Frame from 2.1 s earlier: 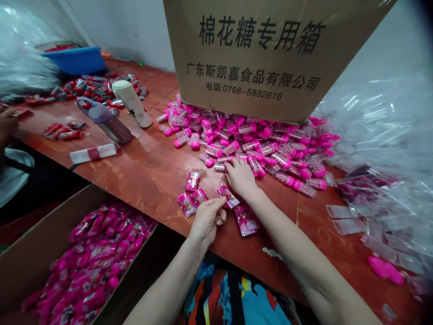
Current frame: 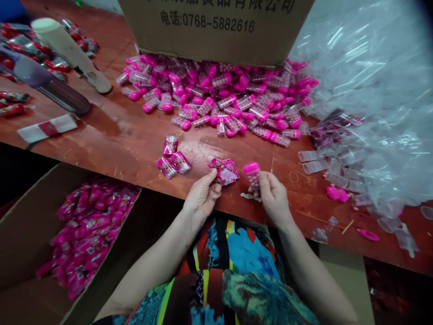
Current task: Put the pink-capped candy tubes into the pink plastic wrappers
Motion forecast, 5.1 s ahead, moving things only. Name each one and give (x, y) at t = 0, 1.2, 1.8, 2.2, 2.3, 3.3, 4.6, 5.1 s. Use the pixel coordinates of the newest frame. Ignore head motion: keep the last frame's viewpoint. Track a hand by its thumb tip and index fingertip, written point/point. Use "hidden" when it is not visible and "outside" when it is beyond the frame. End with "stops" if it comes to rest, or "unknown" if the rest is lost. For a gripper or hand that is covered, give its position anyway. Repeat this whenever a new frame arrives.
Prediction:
pink-capped candy tube: (253, 177) (232, 193) (228, 191) (232, 192) (229, 183) (167, 140) stops
pink plastic wrapper: (218, 167) (226, 173) (227, 175) (227, 178) (228, 180) (167, 140) stops
left hand: (220, 168)/(215, 177) (231, 178)/(228, 193) (228, 177)/(227, 193) (230, 185)/(233, 203) (233, 188)/(233, 201) (195, 159)/(207, 170) (230, 176)/(229, 182) (230, 168)/(224, 176)
right hand: (260, 173)/(252, 179) (234, 187)/(232, 176) (228, 193)/(231, 177) (236, 185)/(233, 177) (235, 185)/(236, 176) (228, 172)/(229, 167) (234, 161)/(236, 150) (229, 165)/(235, 152)

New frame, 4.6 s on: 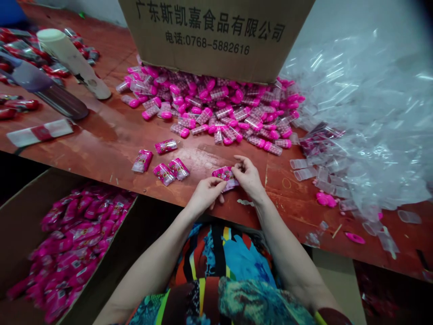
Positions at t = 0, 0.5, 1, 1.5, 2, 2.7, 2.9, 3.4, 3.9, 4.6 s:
pink-capped candy tube: hidden hidden hidden hidden (281, 143) (252, 172) (248, 180) (244, 189) (243, 190) (236, 192)
pink plastic wrapper: (223, 175) (223, 169) (226, 171) (223, 162) (211, 161) (213, 164) (214, 165) (221, 171) (223, 173) (227, 174)
left hand: (228, 182)/(227, 188) (228, 175)/(223, 182) (232, 175)/(225, 185) (233, 163)/(221, 177) (215, 160)/(207, 170) (218, 164)/(214, 174) (220, 167)/(215, 177) (224, 171)/(220, 183) (226, 174)/(222, 186) (239, 180)/(235, 196)
right hand: (232, 168)/(233, 158) (227, 172)/(233, 159) (231, 170)/(232, 172) (231, 164)/(229, 159) (273, 148)/(269, 145) (250, 176)/(253, 164) (249, 180)/(250, 166) (253, 180)/(240, 189) (251, 181)/(244, 171) (237, 190)/(238, 176)

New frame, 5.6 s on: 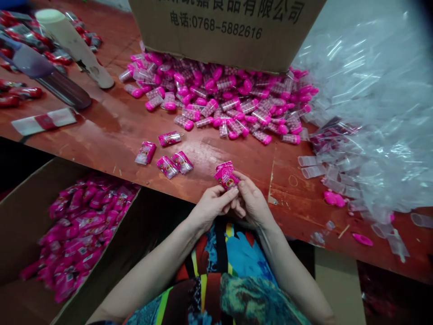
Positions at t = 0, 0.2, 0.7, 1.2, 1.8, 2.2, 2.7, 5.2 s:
pink-capped candy tube: (229, 182) (189, 158) (183, 148) stops
pink plastic wrapper: (227, 178) (189, 158) (183, 148) stops
pink-capped candy tube: (262, 136) (262, 136) (262, 136) (262, 136) (262, 136) (262, 136) (257, 155) (235, 183)
pink plastic wrapper: hidden (227, 175) (225, 171) (233, 164) (234, 162) (236, 160) (233, 155) (229, 175)
left hand: (243, 188)/(233, 204) (192, 154)/(202, 165) (231, 180)/(226, 184) (233, 171)/(232, 179) (246, 167)/(235, 179) (241, 162)/(230, 174) (239, 159)/(229, 170) (237, 178)/(233, 195)
right hand: (240, 180)/(231, 172) (243, 173)/(237, 164) (232, 182)/(227, 172) (240, 170)/(243, 160) (243, 168)/(242, 159) (263, 150)/(254, 143) (262, 152)/(255, 149) unknown

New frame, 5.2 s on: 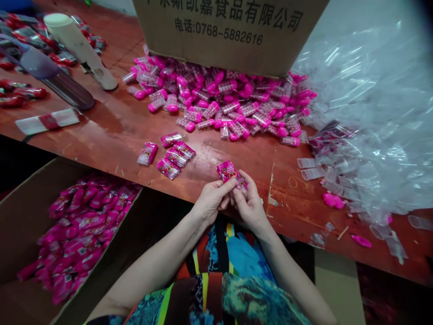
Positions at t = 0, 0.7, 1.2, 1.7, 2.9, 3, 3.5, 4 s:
pink-capped candy tube: (236, 183) (170, 145) (170, 145) (170, 145) hidden hidden hidden hidden
pink plastic wrapper: (230, 175) (170, 145) (170, 145) (170, 145) hidden hidden hidden hidden
pink-capped candy tube: hidden hidden hidden hidden hidden hidden (242, 127) (245, 160)
pink plastic wrapper: hidden (236, 178) (244, 184) (245, 180) (232, 152) (229, 148) (217, 143) (220, 152)
left hand: (238, 178)/(234, 195) (197, 155)/(208, 171) (231, 189)/(227, 196) (246, 188)/(245, 186) (238, 149)/(230, 161) (232, 147)/(225, 158) (220, 142)/(213, 150) (220, 152)/(214, 157)

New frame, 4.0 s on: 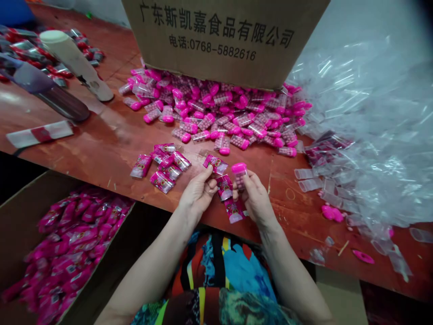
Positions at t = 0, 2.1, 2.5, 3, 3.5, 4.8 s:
pink-capped candy tube: (240, 176) (229, 188) (225, 190) (168, 153) stops
pink plastic wrapper: (215, 165) (218, 174) (222, 185) (168, 153) stops
pink plastic wrapper: (233, 210) (233, 210) (233, 210) (233, 210) (235, 203) (236, 178)
left hand: (215, 166)/(209, 172) (227, 181)/(222, 197) (232, 199)/(225, 213) (193, 169)/(204, 184) (238, 210)/(236, 206) (231, 184)/(234, 178)
right hand: (244, 174)/(239, 176) (226, 197)/(228, 177) (225, 196)/(223, 178) (242, 192)/(240, 190) (242, 205)/(242, 207) (244, 173)/(239, 181)

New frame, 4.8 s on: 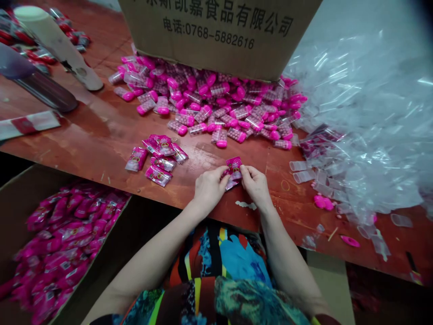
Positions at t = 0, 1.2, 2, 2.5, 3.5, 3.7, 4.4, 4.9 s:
pink-capped candy tube: (221, 138) (221, 138) (223, 136) (224, 173) (226, 185) (227, 187) (219, 183) (176, 159)
pink plastic wrapper: (233, 170) (217, 160) (202, 156) (209, 161) (216, 170) (219, 171) (217, 179) (176, 159)
left hand: (229, 176)/(232, 170) (223, 159)/(215, 173) (201, 149)/(195, 156) (208, 153)/(205, 161) (224, 169)/(219, 186) (226, 172)/(225, 190) (229, 185)/(227, 200) (185, 160)/(197, 172)
right hand: (241, 165)/(236, 173) (222, 162)/(219, 154) (221, 143)/(218, 141) (225, 169)/(222, 161) (224, 187)/(227, 168) (226, 188)/(228, 170) (227, 187)/(223, 172) (240, 177)/(236, 171)

